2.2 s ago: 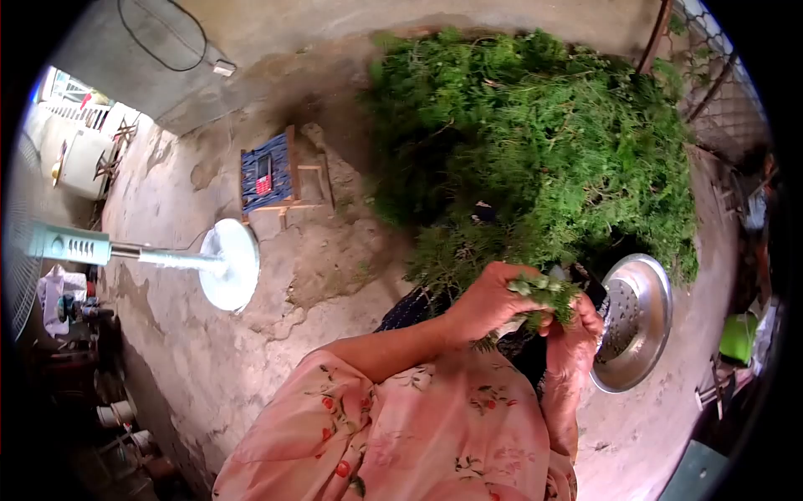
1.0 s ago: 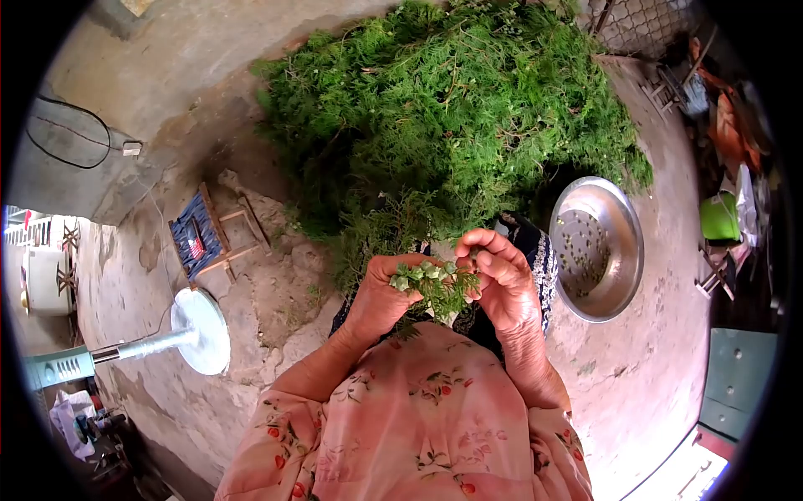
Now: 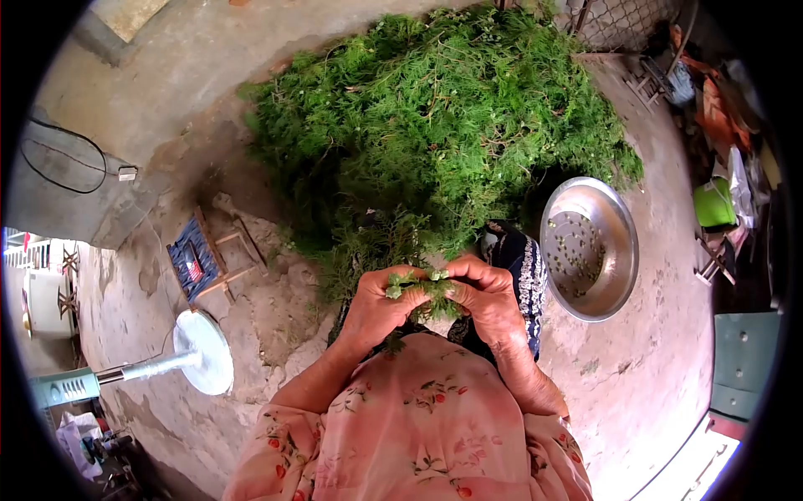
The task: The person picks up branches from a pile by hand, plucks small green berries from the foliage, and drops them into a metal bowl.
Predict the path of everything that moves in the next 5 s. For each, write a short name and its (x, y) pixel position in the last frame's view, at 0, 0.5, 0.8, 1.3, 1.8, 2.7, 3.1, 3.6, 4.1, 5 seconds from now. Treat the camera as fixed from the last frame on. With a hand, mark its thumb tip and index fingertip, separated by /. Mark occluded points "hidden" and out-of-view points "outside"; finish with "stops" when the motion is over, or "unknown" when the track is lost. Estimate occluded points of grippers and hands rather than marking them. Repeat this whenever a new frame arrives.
green cypress branch with berries: (419, 286) (415, 288) (415, 289) (420, 291) (421, 293) (411, 260) (414, 270) (419, 277) (411, 265) (410, 251)
left hand: (432, 292)/(430, 289) (418, 287)/(421, 279) (423, 294)/(426, 287) (421, 295)/(427, 284) (432, 297)/(436, 290) (423, 279)/(423, 267) (417, 279)/(417, 271) (424, 292)/(422, 285) (422, 281)/(422, 278) (401, 273)/(404, 267)
right hand: (444, 287)/(442, 274) (467, 255)/(450, 255) (439, 291)/(433, 269) (456, 271)/(445, 257) (463, 274)/(449, 277) (437, 276)/(440, 263) (466, 258)/(454, 257) (442, 274)/(432, 273) (442, 273)/(437, 273) (537, 244)/(522, 238)

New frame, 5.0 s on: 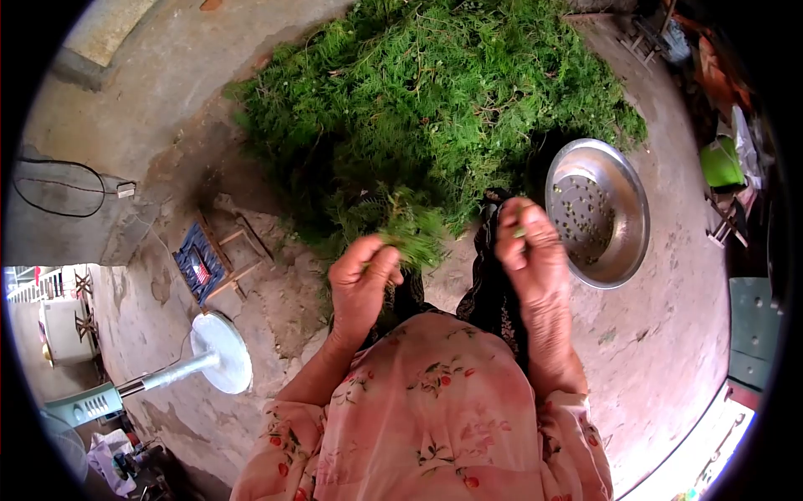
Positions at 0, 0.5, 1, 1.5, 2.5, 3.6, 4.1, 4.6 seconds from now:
green cypress branch with berries: (399, 229) (356, 224) (263, 223) (298, 182) (570, 159) hidden hidden hidden
left hand: (392, 253)/(395, 247) (371, 247)/(341, 218) (263, 224)/(248, 208) (214, 208)/(205, 181) (389, 153)/(419, 137) (372, 91)/(378, 89) (359, 96)/(366, 95) (351, 96)/(360, 93)
right hand: (534, 209)/(518, 205) (595, 234)/(608, 240) (619, 239)/(619, 238) (418, 239)/(407, 222) (553, 253)/(527, 257) (653, 257)/(651, 249) (582, 133)/(596, 119) (490, 216)/(507, 184)

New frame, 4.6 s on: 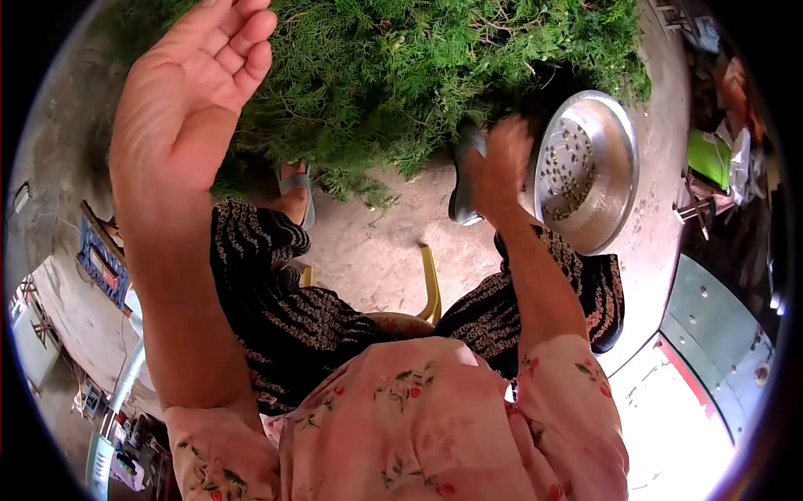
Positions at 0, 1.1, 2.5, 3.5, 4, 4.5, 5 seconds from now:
left hand: (217, 3)/outside (93, 93)/(118, 65) (62, 162)/(80, 118) (83, 252)/(84, 224) (225, 332)/(235, 311) (192, 349)/(202, 323) (150, 308)/(147, 297)
right hand: (474, 188)/(507, 147) (420, 228)/(422, 225) (339, 180)/(339, 180) (315, 221)/(309, 200) (271, 317)/(269, 303) (263, 321)/(254, 309) (220, 297)/(218, 269)

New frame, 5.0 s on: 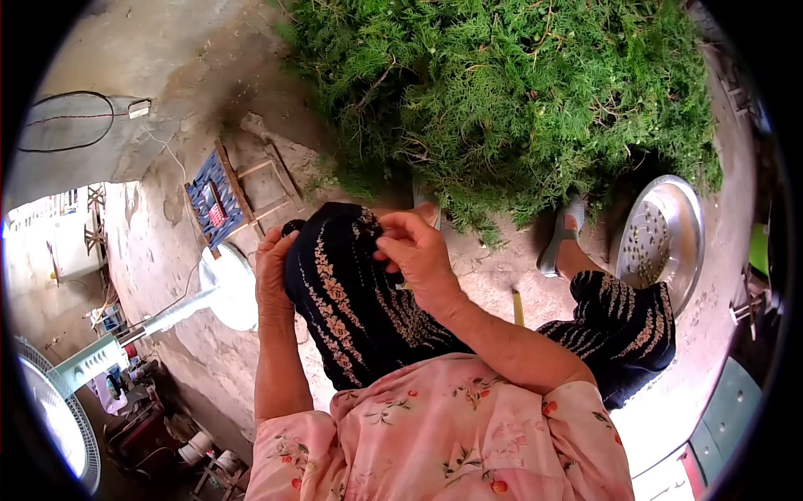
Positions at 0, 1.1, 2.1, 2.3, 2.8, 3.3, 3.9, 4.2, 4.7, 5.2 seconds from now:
left hand: (290, 236)/(291, 227) (260, 253)/(251, 239) (317, 284)/(307, 274) (303, 250)/(298, 242) (318, 207)/(322, 202) (324, 276)/(345, 263) (334, 278)/(357, 266) (331, 280)/(355, 267) (330, 269)/(357, 254) (306, 214)/(304, 198)
right hand: (382, 243)/(386, 224) (338, 303)/(328, 297) (416, 289)/(412, 280) (384, 307)/(384, 285) (382, 278)/(385, 265) (414, 268)/(414, 261) (394, 276)/(378, 285) (401, 290)/(391, 294) (488, 337)/(483, 331) (676, 370)/(677, 361)

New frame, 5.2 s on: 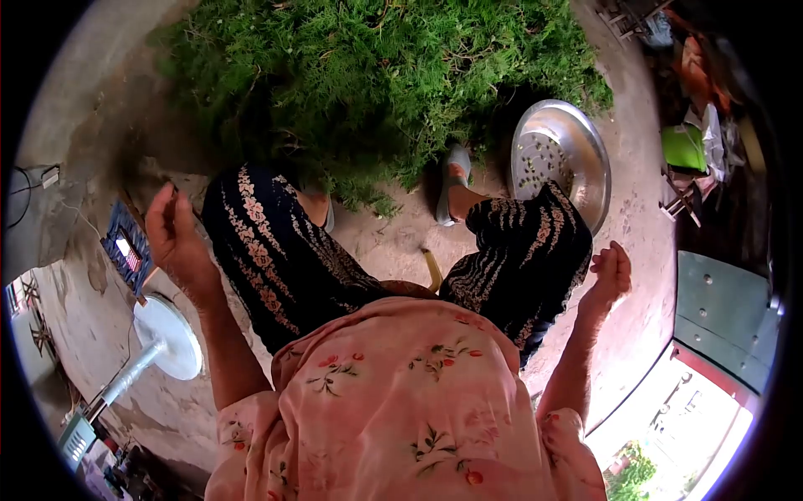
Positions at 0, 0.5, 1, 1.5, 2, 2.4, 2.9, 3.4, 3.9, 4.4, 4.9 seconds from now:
green cypress sprig with woody stem: hidden hidden hidden hidden hidden hidden hidden hidden hidden (406, 128) (378, 97)
left hand: (188, 196)/(185, 184) (484, 237)/(486, 223) (481, 255)/(482, 252) (495, 225)/(524, 240) (499, 233)/(520, 246) (453, 179)/(453, 185) (297, 41)/(306, 47) (228, 47)/(246, 43) (247, 41)/(263, 38) (283, 35)/(295, 35) (353, 74)/(335, 75)

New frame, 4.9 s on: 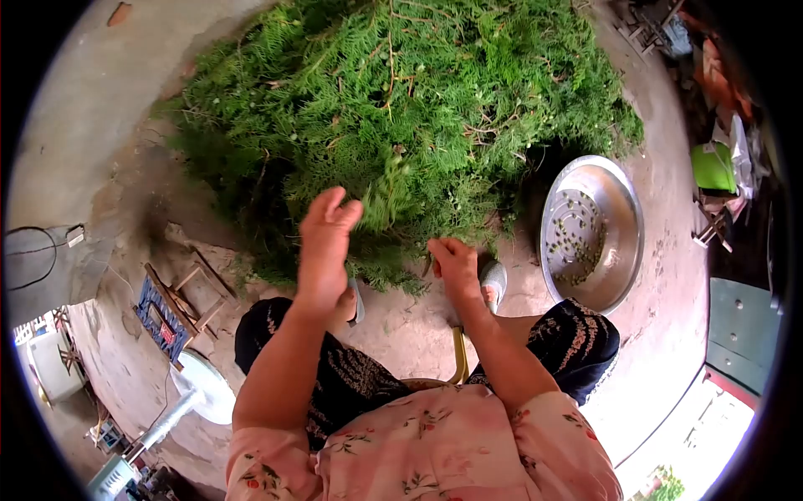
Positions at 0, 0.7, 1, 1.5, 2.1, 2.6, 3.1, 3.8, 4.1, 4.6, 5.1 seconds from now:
green cypress sprig with woody stem: (394, 200) (371, 359) (424, 394) (433, 403) (459, 391) (460, 415) (449, 400) (423, 414) (424, 401) (372, 397) (328, 378)
left hand: (358, 203)/(341, 193) (381, 352)/(389, 353) (447, 401)/(446, 401) (453, 414)/(441, 427) (463, 403)/(453, 404) (463, 421)/(454, 422) (457, 415)/(441, 430) (447, 415)/(447, 412) (441, 407)/(443, 409) (400, 383)/(405, 386) (299, 358)/(316, 355)
right hand: (431, 242)/(430, 250) (492, 359)/(488, 353) (460, 409)/(465, 384) (491, 393)/(475, 386) (467, 400)/(471, 386) (478, 417)/(474, 414) (465, 409)/(452, 397) (464, 419)/(456, 399) (455, 410)/(450, 391) (558, 316)/(551, 318) (591, 305)/(588, 296)

